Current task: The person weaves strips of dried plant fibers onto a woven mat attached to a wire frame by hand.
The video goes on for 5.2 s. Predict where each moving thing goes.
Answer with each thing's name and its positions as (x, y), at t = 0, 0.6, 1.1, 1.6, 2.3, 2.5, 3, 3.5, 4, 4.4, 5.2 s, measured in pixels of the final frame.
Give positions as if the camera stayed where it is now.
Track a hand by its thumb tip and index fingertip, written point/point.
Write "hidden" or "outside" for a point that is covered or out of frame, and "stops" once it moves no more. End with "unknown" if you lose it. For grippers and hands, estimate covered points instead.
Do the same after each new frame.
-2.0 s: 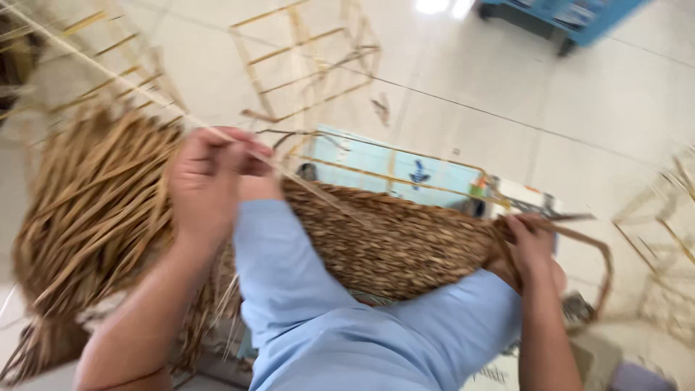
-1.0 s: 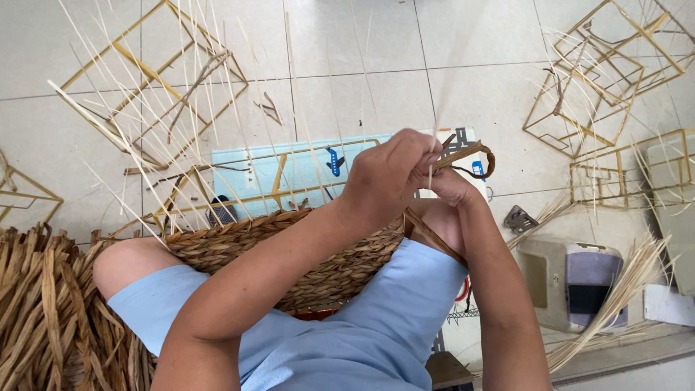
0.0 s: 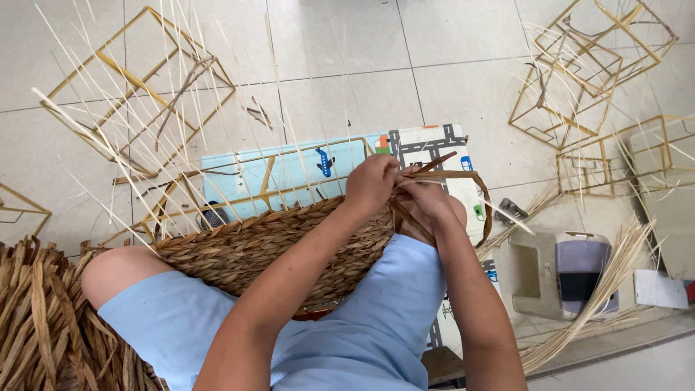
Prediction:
thin pale reed stick: (469, 197) (415, 140) (375, 99) (368, 100) (358, 107) stops
long brown fiber strip: (476, 176) (475, 175) (450, 254) (351, 295) (350, 309) (350, 309) (350, 309) (350, 309) (350, 309) (350, 309) (324, 316)
short dark brown fiber strip: (416, 224) (412, 222) (421, 247) (432, 234) (437, 184) (416, 170) (384, 170) (366, 174) (346, 179) (278, 186) (270, 190)
left hand: (393, 167)/(391, 168) (391, 178)/(388, 173) (385, 171)/(382, 153) (377, 183)/(374, 178) (370, 188)/(377, 172) (374, 185)/(375, 179) (367, 179)/(363, 177) (383, 190)/(385, 182) (328, 229)/(339, 211) (250, 205)/(260, 189) (362, 219)/(365, 217)
right hand: (400, 177)/(396, 178) (399, 176)/(396, 177) (389, 190)/(387, 187) (391, 209)/(391, 203) (386, 172)/(381, 171) (386, 173)/(381, 168) (384, 171)/(382, 158) (382, 177)/(382, 163) (382, 170)/(382, 163) (379, 171)/(385, 171) (383, 194)/(375, 185)

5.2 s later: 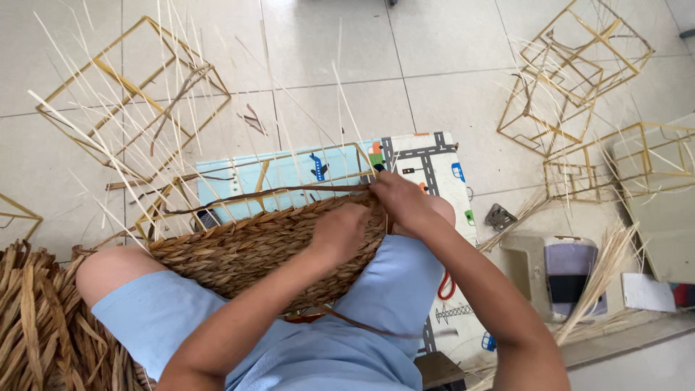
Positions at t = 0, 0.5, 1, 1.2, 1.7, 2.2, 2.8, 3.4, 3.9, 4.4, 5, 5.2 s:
long brown fiber strip: (326, 308) (324, 288) (350, 286) (348, 289) (350, 288) (346, 286) (350, 288) (349, 284) (352, 286) (309, 207) (218, 239) (212, 242)
short dark brown fiber strip: (271, 191) (265, 196) (355, 173) (360, 184) (365, 190) hidden hidden hidden hidden hidden hidden hidden
left hand: (361, 219)/(363, 218) (329, 197)/(335, 182) (348, 203)/(349, 176) (364, 191)/(363, 166) (365, 193)/(363, 186) (364, 212)/(361, 208) (370, 207)/(364, 202) (366, 221)/(369, 208) (367, 206)/(368, 209) (301, 194)/(281, 154) (342, 197)/(346, 191) (343, 209)/(348, 199)
right hand: (380, 195)/(373, 188) (378, 194)/(370, 184) (377, 190)/(374, 182) (379, 192)/(375, 184) (379, 192)/(373, 183) (374, 190)/(375, 181) (377, 188)/(378, 180) (373, 191)/(375, 182) (375, 190)/(374, 184) (366, 188)/(370, 182) (369, 193)/(366, 185) (371, 183)/(369, 179)

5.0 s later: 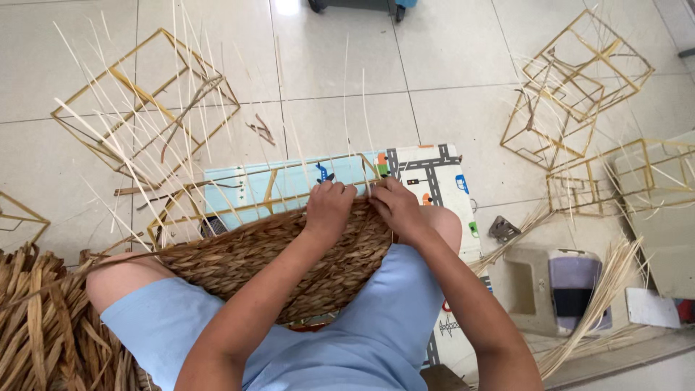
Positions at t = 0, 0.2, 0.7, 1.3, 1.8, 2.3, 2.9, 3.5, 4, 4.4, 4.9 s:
long brown fiber strip: (223, 239) (217, 242) (214, 242) (211, 246) (216, 251) (222, 250) (215, 242) (219, 237) (240, 195) (237, 197) (217, 210)
short dark brown fiber strip: hidden hidden (355, 198) (276, 175) (277, 170) (292, 207) (338, 210) hidden hidden hidden hidden
left hand: (346, 200)/(351, 194) (347, 212)/(353, 202) (341, 199)/(340, 192) (293, 193)/(292, 191) (344, 224)/(346, 218) (341, 190)/(343, 194) (329, 211)/(333, 201) (323, 207)/(326, 202) (333, 215)/(334, 208) (335, 193)/(337, 185) (336, 209)/(337, 194)
right hand: (373, 197)/(371, 189) (375, 187)/(373, 183) (373, 188)/(375, 185) (362, 194)/(365, 196) (364, 190)/(367, 187) (368, 198)/(366, 193) (356, 193)/(357, 191) (355, 192)/(358, 189) (352, 196)/(356, 191) (354, 200)/(358, 195) (344, 198)/(343, 200)

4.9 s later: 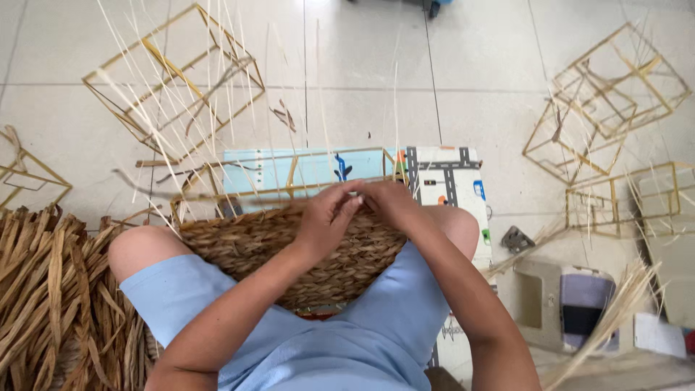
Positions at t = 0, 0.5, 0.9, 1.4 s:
long brown fiber strip: (239, 195) (236, 222) stops
short dark brown fiber strip: hidden (373, 132) (369, 152) (367, 166)
left hand: (356, 205)/(358, 190) (344, 209)/(345, 200) (357, 200)/(356, 200) (371, 236)/(368, 232)

